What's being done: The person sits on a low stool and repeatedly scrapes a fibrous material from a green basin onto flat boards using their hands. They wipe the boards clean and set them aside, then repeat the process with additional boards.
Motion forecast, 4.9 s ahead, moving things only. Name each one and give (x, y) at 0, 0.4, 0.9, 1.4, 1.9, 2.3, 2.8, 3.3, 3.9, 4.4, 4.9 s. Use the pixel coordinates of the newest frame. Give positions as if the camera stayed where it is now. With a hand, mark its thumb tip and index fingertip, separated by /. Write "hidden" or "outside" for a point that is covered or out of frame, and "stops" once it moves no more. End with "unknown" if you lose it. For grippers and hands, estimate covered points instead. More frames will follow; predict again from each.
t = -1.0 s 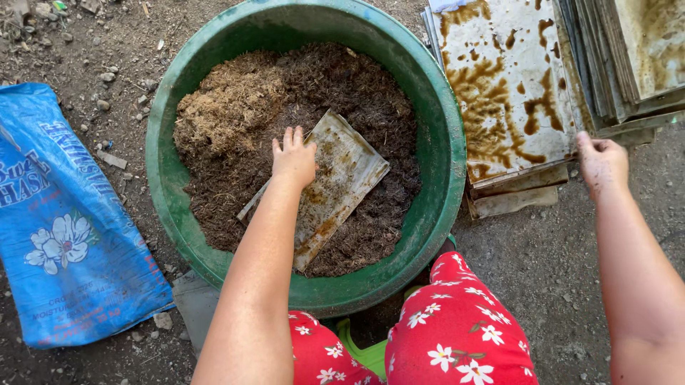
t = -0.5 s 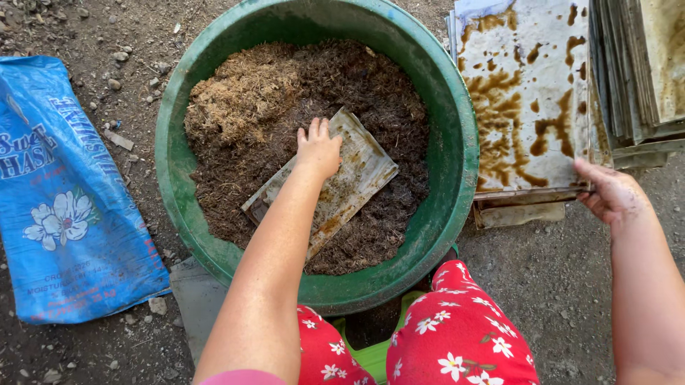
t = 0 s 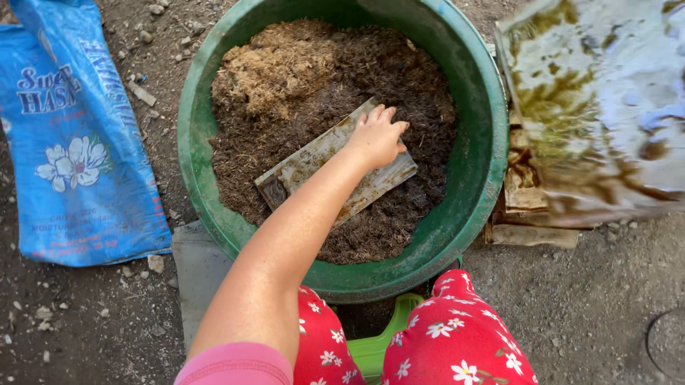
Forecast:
brown-stained metal sheets with smeared patches: (599, 112) (588, 94) (447, 105) (361, 157) (362, 154) (361, 157) (354, 165) (325, 175) (320, 175) stops
brown-stained metal sheets with dark branching streaks: hidden hidden (329, 160) (329, 160) (329, 160) (329, 160) (329, 160) (329, 160) (329, 160) (556, 117) (548, 120)
left hand: (403, 150)/(406, 126) (457, 145)/(467, 153) (331, 129)/(341, 117) (251, 177)/(225, 170) (311, 195)/(301, 185) (305, 202)/(292, 193) (299, 209)/(286, 200) (282, 208)/(267, 199) (277, 206)/(258, 203) stops
right hand: (647, 181)/(646, 172) (619, 163)/(620, 154) (408, 197)/(413, 188) (341, 244)/(341, 245) (431, 121)/(434, 114) (424, 133)/(434, 114) (420, 136)/(421, 122) (442, 134)/(439, 123) (661, 202)/(639, 196) (649, 196)/(621, 203) (584, 203)/(585, 208)

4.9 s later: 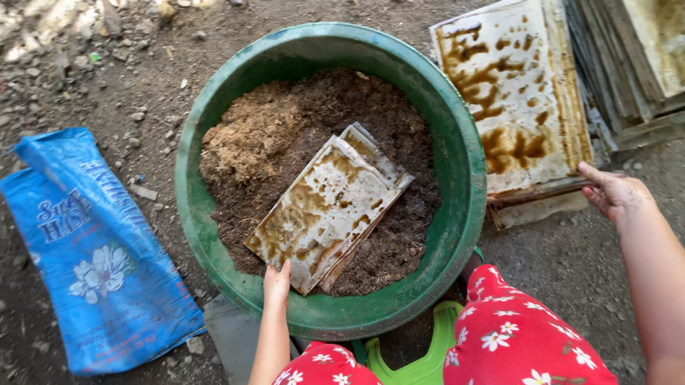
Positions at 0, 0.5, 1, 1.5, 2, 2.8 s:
brown-stained metal sheets with smeared patches: (320, 213) (321, 213) (317, 212) (318, 207) (326, 202) (282, 244)
brown-stained metal sheets with dark branching streaks: (512, 96) (547, 98) (557, 162) (562, 160) (563, 119) (373, 173)
left hand: (289, 259)/(277, 259) (288, 257)/(278, 256) (287, 257)/(275, 254) (288, 253)/(274, 248) (291, 236)/(271, 235) (275, 245)/(262, 241)
right hand: (576, 161)/(581, 165) (622, 162)/(618, 180) (651, 218)/(637, 215) (584, 225)/(575, 221) (614, 186)/(613, 174) (415, 148)/(405, 138)

